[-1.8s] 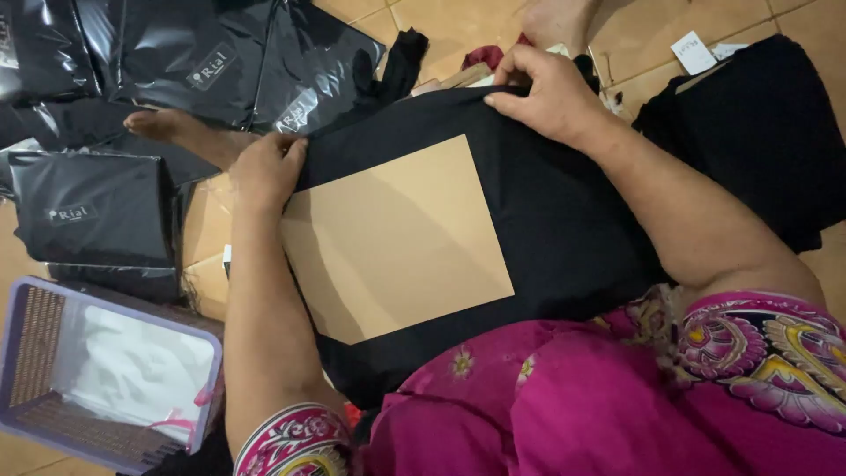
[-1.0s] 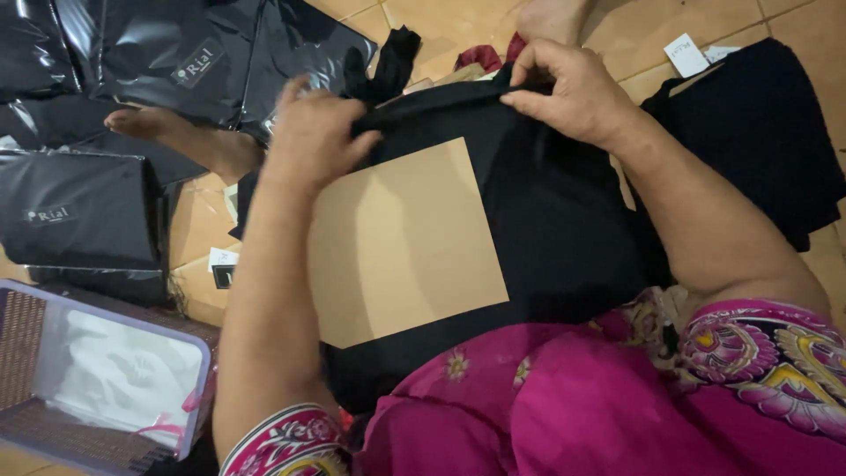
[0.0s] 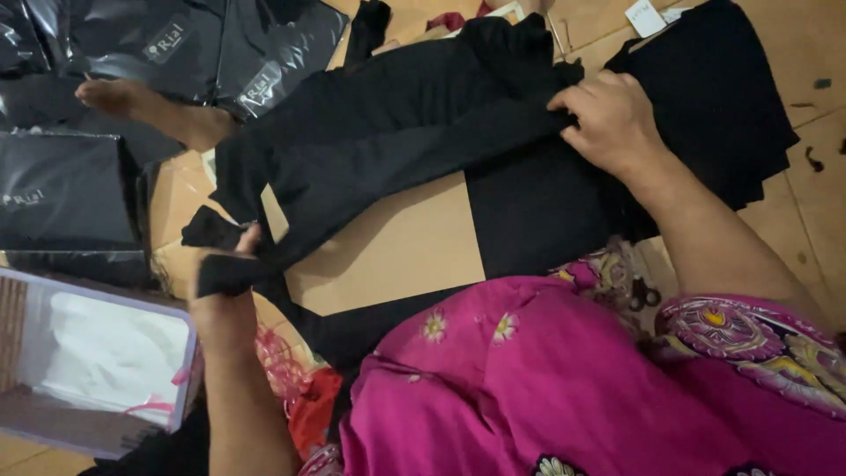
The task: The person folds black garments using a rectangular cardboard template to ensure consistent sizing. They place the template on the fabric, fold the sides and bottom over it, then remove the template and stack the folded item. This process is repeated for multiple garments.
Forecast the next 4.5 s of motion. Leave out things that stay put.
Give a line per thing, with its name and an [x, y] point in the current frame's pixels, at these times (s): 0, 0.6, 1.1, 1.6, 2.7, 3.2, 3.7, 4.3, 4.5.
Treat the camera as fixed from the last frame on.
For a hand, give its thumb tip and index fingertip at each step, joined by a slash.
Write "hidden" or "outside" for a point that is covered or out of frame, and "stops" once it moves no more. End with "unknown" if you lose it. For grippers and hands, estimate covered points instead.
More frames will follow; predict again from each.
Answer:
black long-sleeved shirt: [449, 165] [412, 186] [409, 208] [437, 193] [443, 195] [467, 225] [453, 220] stops
left hand: [255, 249]/[246, 253] [314, 317]/[315, 285] [348, 369]/[345, 349] [320, 252]/[321, 230] [317, 254]/[316, 229] [324, 261]/[318, 239] [303, 251]/[307, 252] [290, 236]/[295, 240] [316, 240]/[303, 229]
right hand: [570, 122]/[556, 104] [615, 159]/[615, 145] [353, 324]/[346, 312] [370, 361]/[366, 336] [648, 188]/[649, 123] [593, 166]/[583, 152] [649, 170]/[659, 161] [629, 159]/[641, 133] [608, 159]/[610, 134]

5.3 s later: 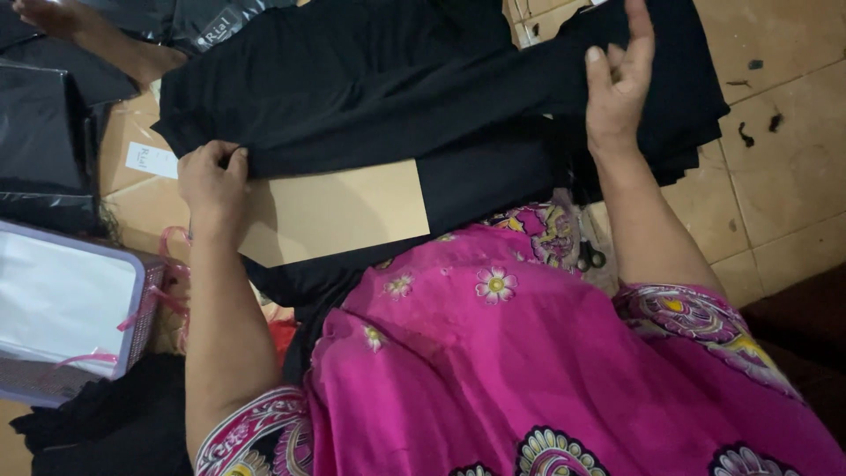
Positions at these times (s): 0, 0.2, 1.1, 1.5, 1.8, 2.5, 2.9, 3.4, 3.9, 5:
black long-sleeved shirt: [397, 145] [393, 147] [409, 162] [400, 157] [405, 152] [403, 154] [404, 155] [397, 163] [412, 157] [416, 165]
left hand: [236, 150]/[243, 154] [241, 149]/[245, 151] [284, 297]/[267, 301] [260, 295]/[259, 299] [282, 295]/[271, 292] [287, 309]/[267, 309] [278, 297]/[258, 295] [221, 313]/[225, 313] [295, 313]/[293, 292] [221, 284]/[260, 248]
right hand: [595, 51]/[633, 6] [561, 68]/[586, 21] [330, 243]/[316, 230] [323, 242]/[306, 226] [325, 240]/[310, 227] [321, 240]/[312, 226] [318, 240]/[310, 227] [320, 239]/[310, 227] [327, 238]/[316, 228] [579, 155]/[561, 139]

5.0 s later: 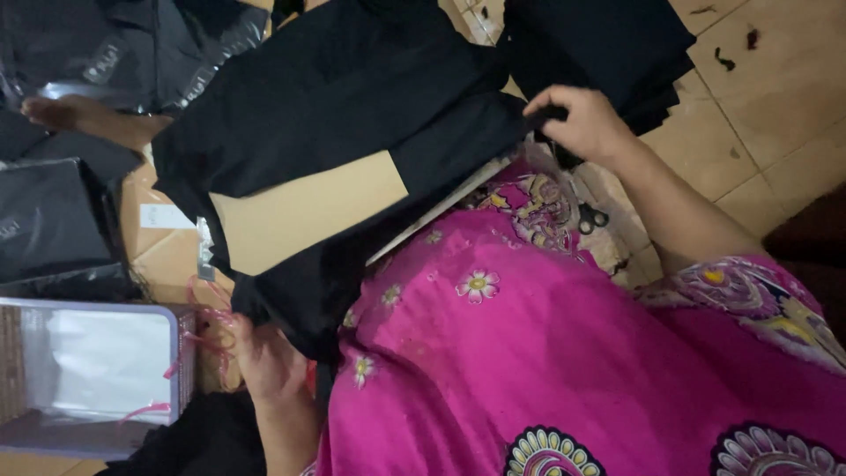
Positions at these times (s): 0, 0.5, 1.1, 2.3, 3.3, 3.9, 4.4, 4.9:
black long-sleeved shirt: [390, 172] [379, 177] [378, 158] [368, 172] stops
left hand: [238, 317]/[267, 279] [234, 246]/[261, 221] [266, 247]/[278, 230] [237, 253]/[262, 264] [242, 250]/[261, 259] stops
right hand: [547, 125]/[526, 114] [512, 66]/[511, 53] [469, 93]/[463, 91] [500, 72]/[496, 64] [512, 29]/[511, 12] [504, 82]/[510, 90] [513, 64]/[517, 65] [538, 44]/[544, 46]

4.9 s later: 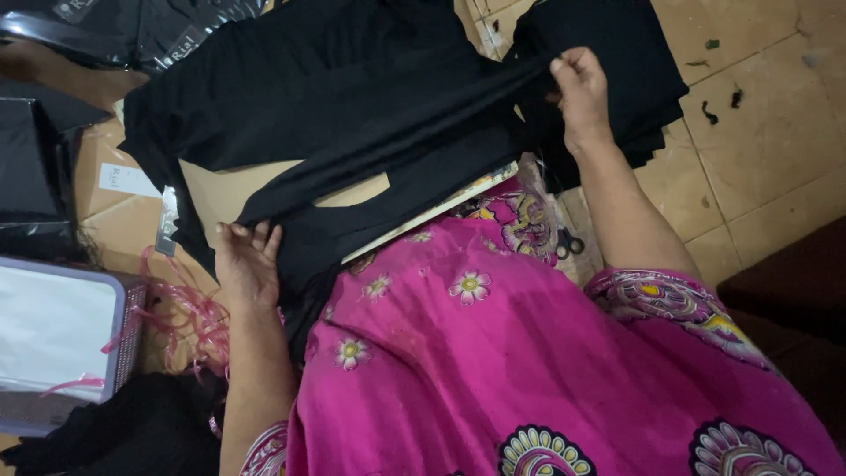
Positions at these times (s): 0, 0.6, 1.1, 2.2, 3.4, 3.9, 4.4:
black long-sleeved shirt: [370, 159] [364, 163] [350, 174] [341, 165] [356, 158] [340, 156] [337, 161]
brown cardboard template: [241, 185] [241, 185] [241, 185] [228, 180] [285, 179] [262, 210] [257, 195]
left hand: [221, 224]/[238, 233] [229, 225]/[244, 236] [205, 284]/[230, 278] [215, 208]/[215, 218] [281, 214]/[281, 211] [270, 219]/[287, 202] [277, 216]/[293, 213]
right hand: [556, 65]/[562, 67] [525, 62]/[526, 52] [391, 222]/[385, 199] [383, 268]/[370, 264] [329, 171]/[310, 132] [274, 216]/[246, 188] [428, 128]/[437, 80]

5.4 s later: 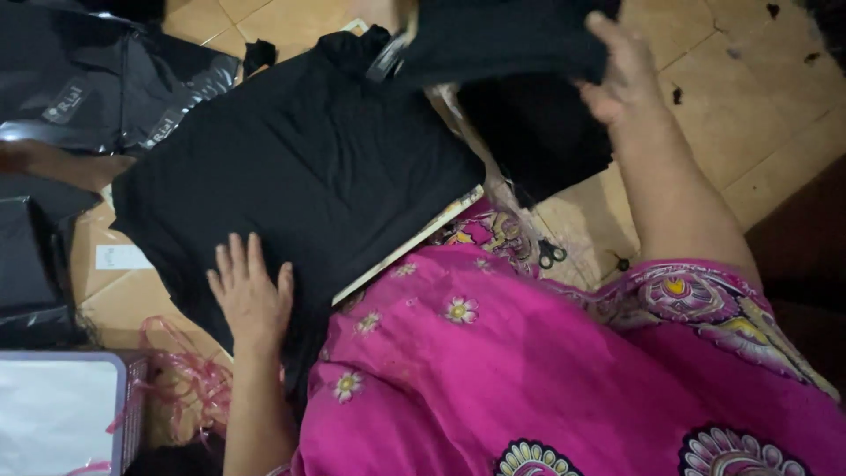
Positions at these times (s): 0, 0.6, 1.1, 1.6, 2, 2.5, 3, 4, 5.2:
black long-sleeved shirt: [502, 40] [552, 68] [553, 75] stops
brown cardboard template: hidden hidden hidden hidden hidden hidden hidden [228, 439] [65, 370]
stack of cardboard sheets: hidden hidden hidden hidden hidden hidden hidden outside [240, 418]
left hand: [288, 267]/[252, 237] [235, 275]/[189, 261] [268, 382]/[239, 381] [257, 394]/[231, 382] outside outside outside [243, 428]/[243, 430] outside
right hand: [589, 17]/[588, 14] [593, 104]/[591, 103] [616, 129]/[608, 127] [533, 120]/[536, 102] [533, 129]/[530, 118] [524, 139]/[520, 130] [510, 138]/[503, 128] [509, 146]/[503, 138] [449, 120]/[439, 69]

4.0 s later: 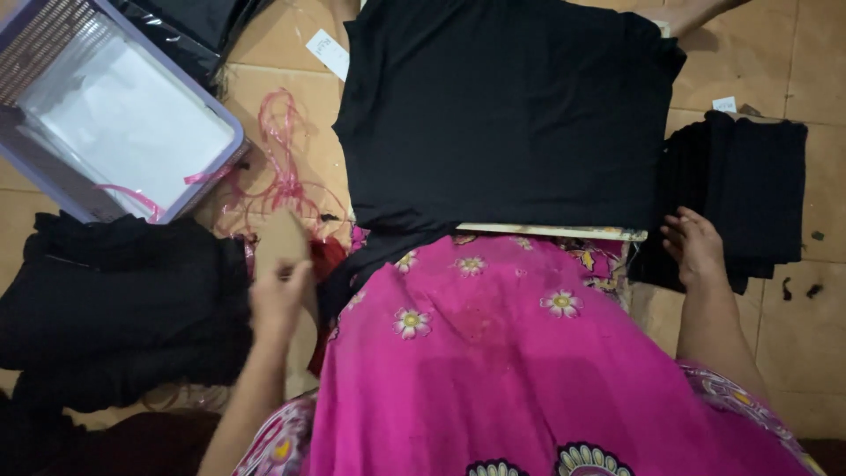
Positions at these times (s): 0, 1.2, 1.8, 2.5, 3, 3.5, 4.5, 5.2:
brown cardboard template: [283, 264] [333, 106] [526, 69] [377, 34] [521, 63] [473, 85] [448, 113] [448, 113]
stack of cardboard sheets: [299, 350] [288, 256] stops
left hand: [306, 266]/[301, 267] [315, 233]/[342, 231] [327, 171]/[295, 120] [399, 127]/[380, 103] [456, 150]/[460, 125] [338, 102]/[336, 78] [467, 134]/[446, 81] [459, 135]/[444, 76]
right hand: [684, 218]/[680, 208] [732, 159]/[795, 114] [619, 150]/[632, 136] [549, 188]/[599, 98] [643, 117]/[658, 81] [561, 138]/[567, 119] [544, 19]/outside outside

